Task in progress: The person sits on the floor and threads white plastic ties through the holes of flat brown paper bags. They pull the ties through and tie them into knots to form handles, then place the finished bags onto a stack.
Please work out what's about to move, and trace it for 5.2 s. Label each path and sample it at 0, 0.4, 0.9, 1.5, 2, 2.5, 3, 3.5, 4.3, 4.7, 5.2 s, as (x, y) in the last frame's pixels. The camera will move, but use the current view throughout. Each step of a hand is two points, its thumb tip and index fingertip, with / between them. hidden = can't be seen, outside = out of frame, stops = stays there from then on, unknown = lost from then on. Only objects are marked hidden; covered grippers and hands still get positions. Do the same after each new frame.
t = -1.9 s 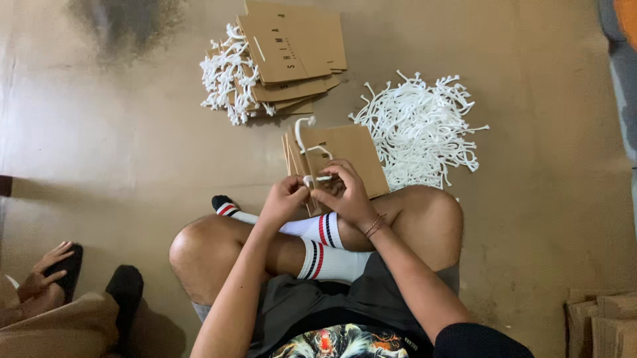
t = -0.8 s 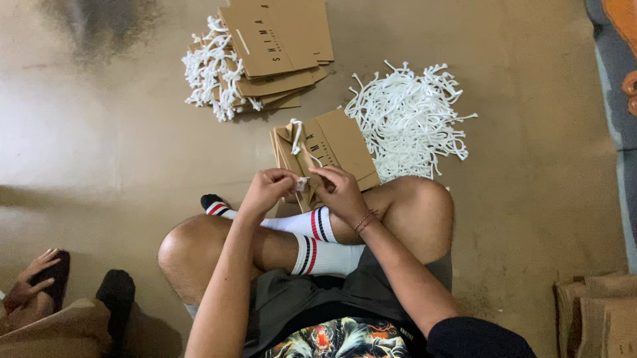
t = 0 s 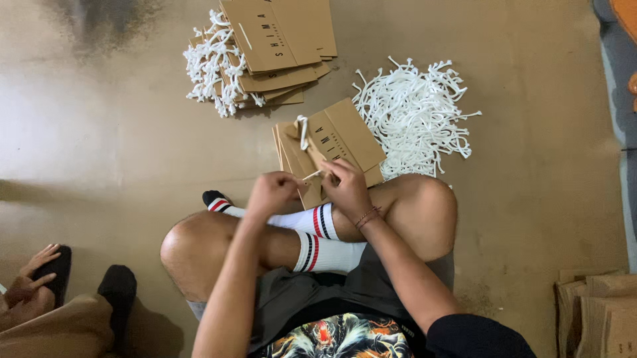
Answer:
brown paper bag: (338, 141) (331, 137) (337, 145) (317, 150) (322, 144) (328, 155) (325, 157) (326, 158) (328, 157) stops
white cord: (313, 175) (303, 180) (305, 172) (312, 169) (314, 170) (334, 162) (329, 174) (326, 175) (320, 175) (320, 172) (314, 177)
left hand: (299, 183)/(299, 184) (286, 192)/(285, 193) (303, 185)/(305, 147) (326, 204)/(298, 148) (314, 190)/(298, 147) (315, 191)/(294, 155) (323, 185)/(324, 178) (313, 180)/(314, 178) (323, 185)/(325, 182) (314, 181)/(318, 179) (320, 182)/(322, 177)
right hand: (328, 176)/(319, 164) (329, 174)/(317, 162) (312, 178)/(309, 172) (310, 179)/(311, 174) (318, 179)/(319, 177) (357, 164)/(359, 153) (341, 171)/(340, 160) (341, 179)/(339, 176) (321, 184)/(317, 174) (320, 177)/(321, 181) (327, 177)/(326, 178)

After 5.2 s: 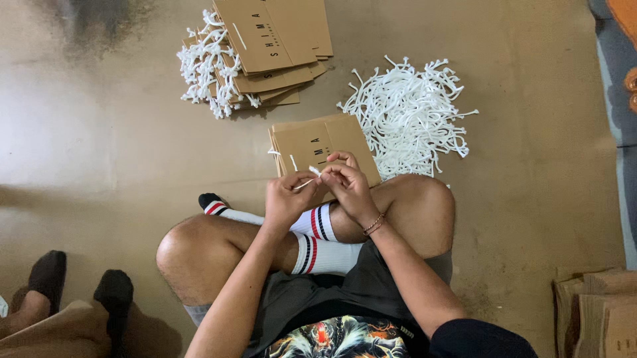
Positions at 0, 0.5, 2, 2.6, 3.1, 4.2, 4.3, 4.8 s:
white cord: (311, 177) (305, 170) (314, 159) (311, 162) (308, 187) (307, 189) (308, 190) (300, 164)
left hand: (317, 181)/(318, 177) (309, 176)/(309, 173) (300, 182)/(298, 166) (300, 168)/(300, 163) (300, 182)/(305, 174) (305, 174)/(309, 182) (308, 180)/(308, 188) (305, 182)/(305, 191)
right hand: (324, 176)/(322, 178) (318, 167)/(313, 165) (327, 161)/(328, 152) (307, 191)/(307, 174) (317, 178)/(318, 169) (312, 195)/(309, 188) (308, 196)/(310, 191) (305, 191)/(311, 192)

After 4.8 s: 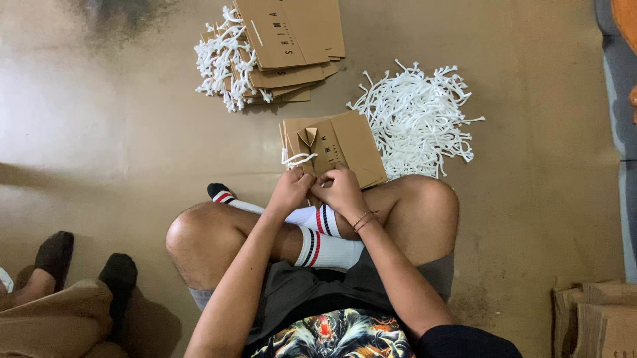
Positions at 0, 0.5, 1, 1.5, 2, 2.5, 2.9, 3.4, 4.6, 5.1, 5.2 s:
brown paper bag: (340, 152) (336, 150) (274, 33) stops
white cord: (308, 159) (308, 166) (251, 40) stops
white cord: hidden hidden hidden hidden (377, 155) (398, 144) (396, 144) (371, 166) (337, 183) (322, 165) (329, 160)
left hand: (311, 178)/(311, 187) (323, 176)/(316, 168) (277, 106)/(269, 104) (300, 173)/(294, 163) (306, 178)/(300, 150) (307, 182)/(302, 159) (315, 192)/(317, 179) (297, 187)/(292, 170) (328, 198)/(330, 168) (304, 169)/(303, 165) (305, 171)/(307, 166)
right hand: (312, 186)/(317, 187) (323, 198)/(322, 195) (391, 153)/(385, 136) (376, 148)/(368, 145) (376, 155)/(373, 149) (400, 142)/(398, 131) (382, 143)/(400, 125) (359, 153)/(363, 151) (339, 182)/(326, 170) (340, 163)/(335, 162) (346, 158)/(341, 151)

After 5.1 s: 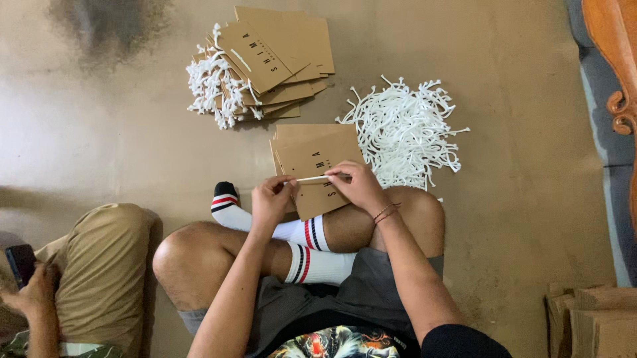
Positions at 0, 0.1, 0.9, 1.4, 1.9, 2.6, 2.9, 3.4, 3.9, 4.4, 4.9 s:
white cord: (313, 179) (319, 174) (353, 170) (353, 167) (348, 169) (347, 170) (273, 171) (308, 182) (309, 176) (303, 177) (303, 182)
left hand: (295, 184)/(294, 179) (296, 186)/(298, 181) (298, 186)/(294, 178) (287, 180)/(286, 171) (288, 174)/(293, 169) (294, 182)/(291, 186) (246, 170)/(246, 171) (302, 190)/(297, 174) (304, 181)/(305, 175) (302, 181)/(304, 181) (310, 187)/(308, 181)
right hand: (330, 177)/(326, 176) (335, 172)/(330, 165) (304, 185)/(301, 183) (302, 171)/(303, 171) (297, 179)/(296, 178) (301, 186)/(293, 179) (302, 182)/(297, 181) (308, 189)/(298, 176) (309, 179)/(304, 171) (307, 179)/(305, 179) (312, 179)/(310, 180)

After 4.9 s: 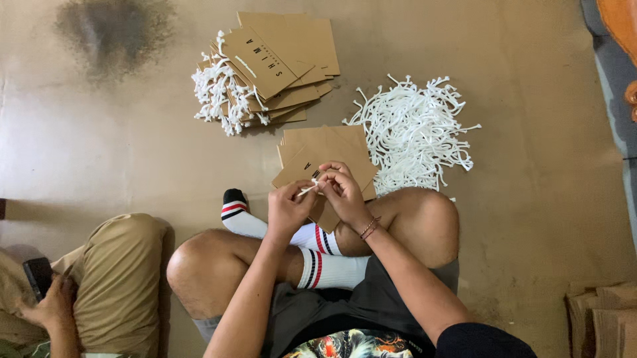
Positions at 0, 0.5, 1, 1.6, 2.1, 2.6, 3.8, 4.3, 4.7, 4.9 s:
brown paper bag: (326, 171) (326, 171) (326, 175) (339, 170) (339, 170) (339, 169) (336, 168) (332, 165) stops
white cord: (311, 187) (302, 190) (339, 168) (321, 171) (321, 173) (327, 172) (317, 177) (316, 176) (287, 190) (310, 193)
left hand: (317, 192)/(316, 186) (302, 194)/(300, 186) (294, 198)/(277, 175) (323, 199)/(320, 188) (313, 199)/(303, 185) (306, 198)/(307, 189) (312, 198)/(309, 200) (315, 204)/(313, 200) (269, 189)/(274, 189) (302, 195)/(311, 189)
right hand: (320, 184)/(318, 184) (304, 201)/(305, 193) (383, 154)/(381, 142) (319, 203)/(318, 191) (314, 201)/(314, 197) (320, 193)/(322, 194) (320, 203)/(314, 200) (320, 200)/(313, 195) (318, 207)/(316, 197) (322, 204)/(310, 185)

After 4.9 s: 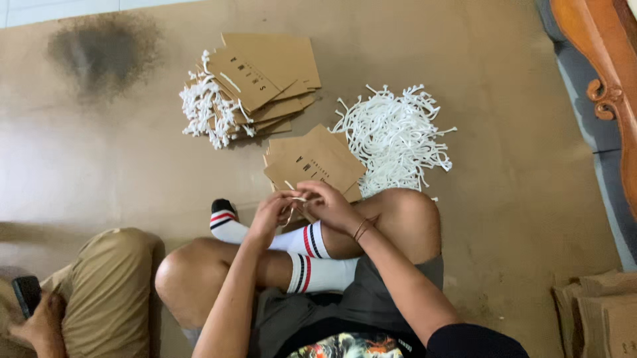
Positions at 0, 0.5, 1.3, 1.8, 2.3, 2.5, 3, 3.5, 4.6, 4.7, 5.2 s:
brown paper bag: (316, 167) (313, 167) (313, 167) (313, 167) (313, 167) (306, 175) (318, 169) (312, 184) (319, 182) (314, 183) (314, 180)
white cord: (297, 198) (294, 194) (295, 191) (297, 196) (298, 200) (281, 188) (291, 186) (262, 189) (274, 186) (272, 186) (268, 177)
white cord: hidden hidden hidden hidden hidden hidden hidden hidden (359, 160) (334, 149) (305, 178)
left hand: (288, 201)/(297, 195) (299, 209)/(298, 194) (300, 200)/(301, 199) (304, 202)/(304, 197) (302, 204)/(301, 201) (286, 198)/(254, 172) (290, 207)/(286, 192) (275, 198)/(260, 182) (286, 201)/(274, 180) (279, 195)/(269, 180) (286, 189)/(284, 184)
right hand: (308, 208)/(295, 190) (301, 204)/(300, 197) (302, 195)/(302, 197) (307, 196)/(305, 196) (306, 196)/(306, 199) (318, 177)/(317, 168) (360, 161)/(355, 154) (360, 162)/(363, 147) (360, 151)/(357, 145) (331, 173)/(329, 163) (323, 175)/(323, 170)

